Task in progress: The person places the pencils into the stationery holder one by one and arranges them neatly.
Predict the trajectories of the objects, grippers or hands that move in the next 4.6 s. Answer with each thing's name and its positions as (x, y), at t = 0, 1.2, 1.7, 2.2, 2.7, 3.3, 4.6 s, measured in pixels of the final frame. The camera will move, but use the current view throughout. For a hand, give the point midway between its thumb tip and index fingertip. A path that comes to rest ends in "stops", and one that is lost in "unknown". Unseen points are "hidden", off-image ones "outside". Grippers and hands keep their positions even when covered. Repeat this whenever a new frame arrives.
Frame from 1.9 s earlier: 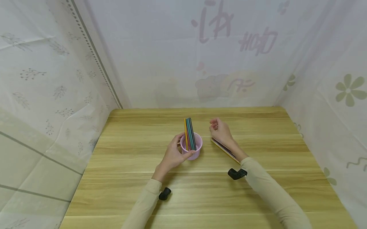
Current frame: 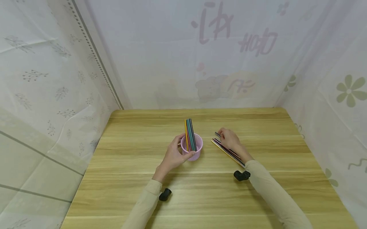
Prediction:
dark green pencil: (231, 146) (211, 131) (200, 121) (193, 127) (189, 132) (190, 135) hidden
right hand: (217, 136) (200, 116) (195, 107) (188, 113) (184, 121) (185, 128) (213, 130)

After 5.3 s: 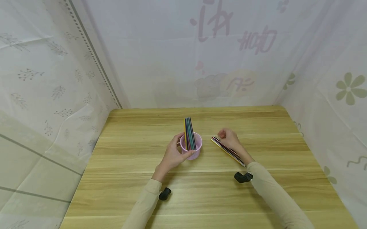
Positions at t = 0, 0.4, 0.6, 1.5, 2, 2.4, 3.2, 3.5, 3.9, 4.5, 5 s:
dark brown pencils: (230, 149) (231, 149) (231, 147) (226, 141) (216, 135) (209, 129) (197, 121) (195, 127) (192, 131) (191, 134) hidden
right hand: (218, 138) (218, 139) (218, 138) (212, 127) (205, 120) (202, 112) (195, 106) (191, 111) (186, 118) (187, 124) (198, 122)

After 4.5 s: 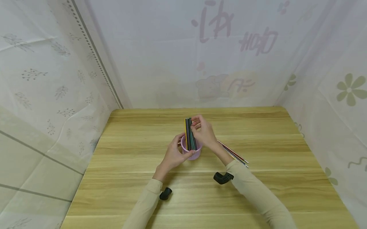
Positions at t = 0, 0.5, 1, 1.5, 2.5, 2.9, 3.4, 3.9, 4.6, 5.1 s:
red pencils: (231, 151) (231, 151) (231, 151) (231, 151) (230, 148) (230, 148) (227, 141) (217, 132) (204, 117) (198, 120)
right hand: (188, 124) (199, 122) (210, 126) (216, 133) (218, 140) (218, 141) (214, 130) (207, 119) (202, 104) (195, 108)

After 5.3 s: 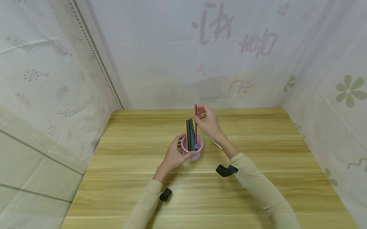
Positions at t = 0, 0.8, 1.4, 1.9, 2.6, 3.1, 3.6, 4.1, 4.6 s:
red pencils: (196, 126) (194, 133) stops
black and gray pencils: (230, 153) (230, 153) (230, 153) (230, 153) (230, 153) (232, 152) (232, 150) (225, 140) (213, 127)
right hand: (192, 114) (188, 125) (194, 126) (206, 128) (215, 139) (218, 142) (217, 138) (210, 126) (203, 110)

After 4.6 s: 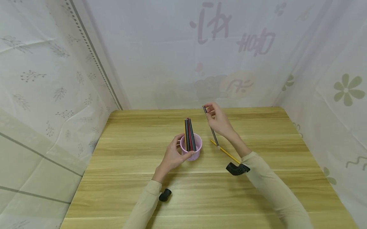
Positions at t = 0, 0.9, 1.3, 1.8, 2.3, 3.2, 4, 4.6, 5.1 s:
black and gray pencils: (212, 128) (195, 123) (193, 130) (192, 134) stops
yellow pencil: (228, 154) (228, 154) (228, 154) (228, 154) (228, 154) (228, 154) (228, 154) (226, 153) (220, 145)
right hand: (202, 111) (191, 106) (188, 113) (188, 122) (196, 123) (212, 133) (216, 145) (213, 144) (210, 132)

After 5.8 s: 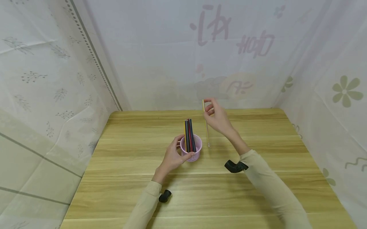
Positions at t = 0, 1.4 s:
yellow pencil: (206, 123) (196, 132)
right hand: (201, 107) (192, 120)

